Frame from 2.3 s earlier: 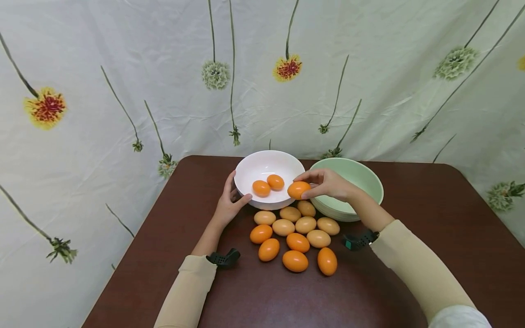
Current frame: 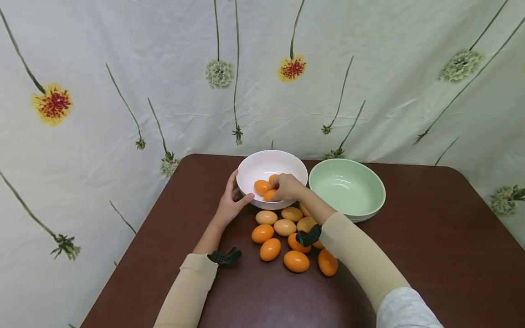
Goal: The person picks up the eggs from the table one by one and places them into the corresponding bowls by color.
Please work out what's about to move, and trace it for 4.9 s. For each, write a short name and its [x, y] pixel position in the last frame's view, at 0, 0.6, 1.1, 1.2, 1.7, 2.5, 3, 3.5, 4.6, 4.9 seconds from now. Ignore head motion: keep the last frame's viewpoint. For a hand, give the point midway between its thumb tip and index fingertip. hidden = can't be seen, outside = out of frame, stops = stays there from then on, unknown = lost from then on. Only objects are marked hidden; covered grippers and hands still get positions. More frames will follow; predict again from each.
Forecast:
right hand: [260, 196] [261, 196] [260, 188] [260, 185] [270, 183] [284, 194] [290, 210] [299, 226] [315, 257] [316, 265]

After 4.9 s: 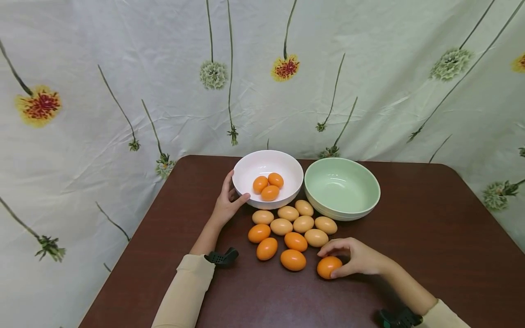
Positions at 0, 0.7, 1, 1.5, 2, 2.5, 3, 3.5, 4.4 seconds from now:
orange egg: [330, 267] [332, 266] [332, 266] [328, 256] [321, 244] [313, 233] [305, 222] [296, 209] [277, 188]
right hand: [315, 263] [317, 266] [317, 264] [313, 255] [306, 244] [298, 232] [289, 221] [281, 208] [262, 187]

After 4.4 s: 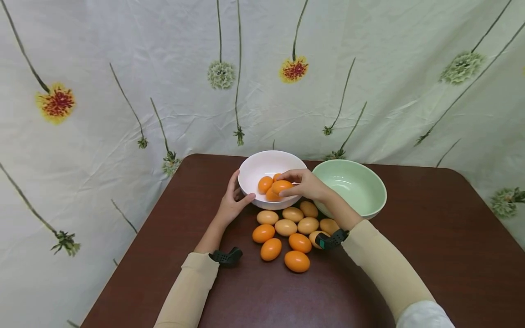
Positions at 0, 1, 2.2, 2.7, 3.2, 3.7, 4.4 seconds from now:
right hand: [268, 187] [263, 194] [265, 197] [263, 195] [263, 187] [267, 190] [274, 204]

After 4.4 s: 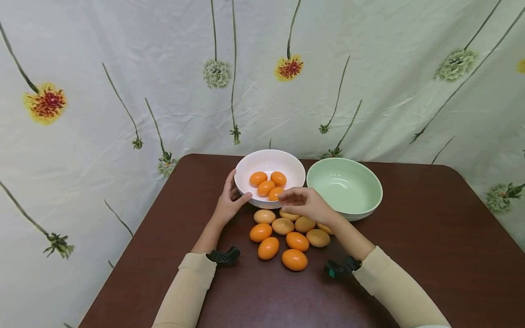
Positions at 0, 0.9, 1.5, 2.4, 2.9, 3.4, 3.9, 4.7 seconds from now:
orange egg: [294, 260] [294, 260] [294, 260] [296, 265] [296, 265] [296, 265] [295, 251] [288, 219]
right hand: [271, 203] [276, 238] [279, 252] [282, 267] [282, 266] [282, 266] [280, 251] [274, 217]

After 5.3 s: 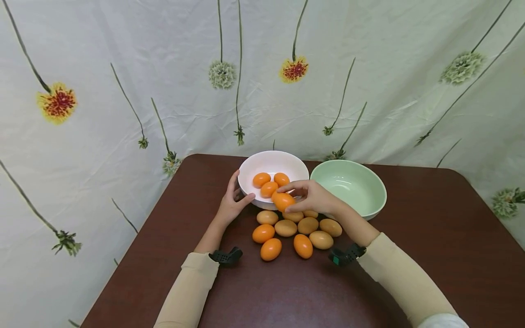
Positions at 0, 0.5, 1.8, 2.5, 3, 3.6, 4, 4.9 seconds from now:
orange egg: [284, 201] [278, 190] [268, 193] [270, 196] stops
right hand: [271, 201] [265, 187] [255, 194] [257, 197] [258, 196] [257, 190] [258, 182] [277, 194]

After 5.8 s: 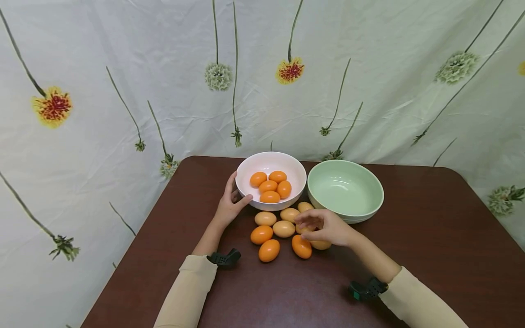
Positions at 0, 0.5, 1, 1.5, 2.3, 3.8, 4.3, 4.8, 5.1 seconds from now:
orange egg: [302, 247] [302, 247] [302, 248] [301, 246] [300, 231] [284, 189] [279, 181] [278, 187] [278, 188]
right hand: [287, 227] [288, 240] [288, 248] [287, 247] [286, 230] [271, 188] [267, 181] [265, 185] [265, 188]

